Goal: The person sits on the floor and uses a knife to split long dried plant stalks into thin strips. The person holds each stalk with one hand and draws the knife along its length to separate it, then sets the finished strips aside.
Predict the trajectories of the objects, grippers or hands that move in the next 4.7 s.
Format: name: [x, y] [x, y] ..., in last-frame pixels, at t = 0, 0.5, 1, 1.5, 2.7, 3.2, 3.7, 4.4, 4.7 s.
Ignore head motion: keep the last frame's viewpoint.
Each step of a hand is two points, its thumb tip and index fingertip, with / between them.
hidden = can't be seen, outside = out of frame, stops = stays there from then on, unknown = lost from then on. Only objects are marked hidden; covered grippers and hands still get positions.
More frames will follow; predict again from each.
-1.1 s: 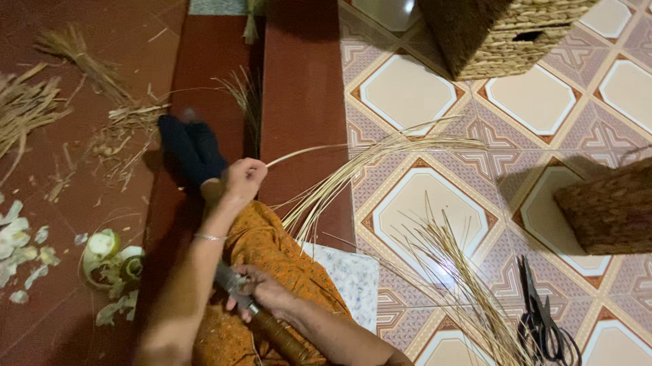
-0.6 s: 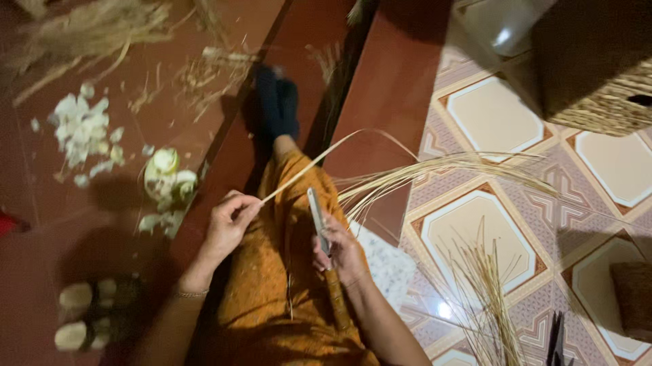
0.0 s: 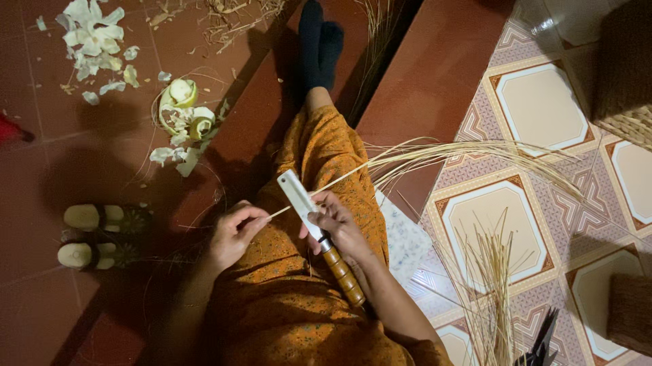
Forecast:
wooden-handled knife: [323, 240] [343, 226] [330, 239] [360, 223] [323, 226] [314, 227] [311, 228] [364, 223] [375, 224]
long thin dried stalk: [357, 170] [335, 185] [360, 170] [329, 187] [145, 181] [291, 173] [297, 177] [287, 185] [279, 188]
left hand: [265, 220]/[266, 217] [222, 232]/[227, 229] [254, 228]/[258, 225] [210, 229]/[209, 226] [153, 177]/[164, 173] [249, 185]/[253, 182] [248, 186]/[255, 184] [218, 196]/[224, 194] [206, 196]/[213, 192]
right hand: [310, 216]/[308, 204] [337, 202]/[338, 188] [321, 216]/[318, 201] [360, 198]/[362, 180] [311, 196]/[298, 173] [300, 198]/[288, 175] [299, 199]/[291, 182] [365, 194]/[364, 176] [378, 193]/[380, 175]

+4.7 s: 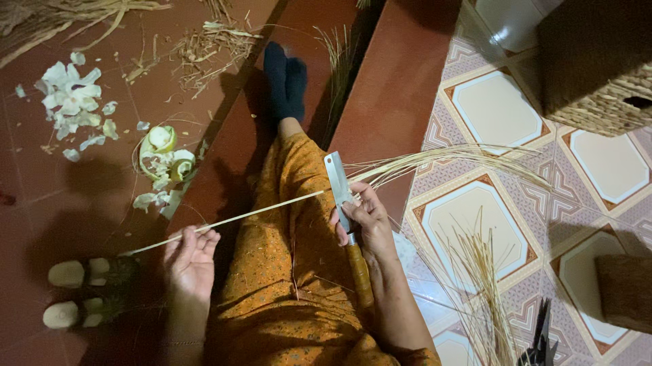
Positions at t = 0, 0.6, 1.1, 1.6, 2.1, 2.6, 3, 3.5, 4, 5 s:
wooden-handled knife: [349, 234] [361, 226] [289, 256] [290, 261] [295, 261] [297, 263] [300, 257] [300, 251] [320, 245] [311, 246]
long thin dried stalk: [255, 212] [179, 221] [197, 189] [484, 310] [488, 318] hidden hidden hidden hidden hidden
long thin dried stalk: hidden hidden hidden hidden hidden hidden hidden [461, 141] [393, 130] [362, 161]
left hand: [185, 229]/[191, 225] [107, 247]/[119, 251] [138, 204]/[148, 195] [450, 262]/[454, 263] [433, 262]/[433, 256] [382, 161]/[379, 158] [387, 149]/[389, 151] [376, 125]/[377, 132] [284, 139]/[282, 138] [272, 216]/[271, 213]
right hand: [348, 204]/[348, 188] [357, 193]/[355, 176] [284, 229]/[276, 215] [279, 232]/[272, 213] [283, 228]/[276, 217] [278, 224]/[272, 223] [279, 217]/[273, 221] [287, 222]/[279, 210] [316, 217]/[306, 199] [300, 224]/[293, 204]

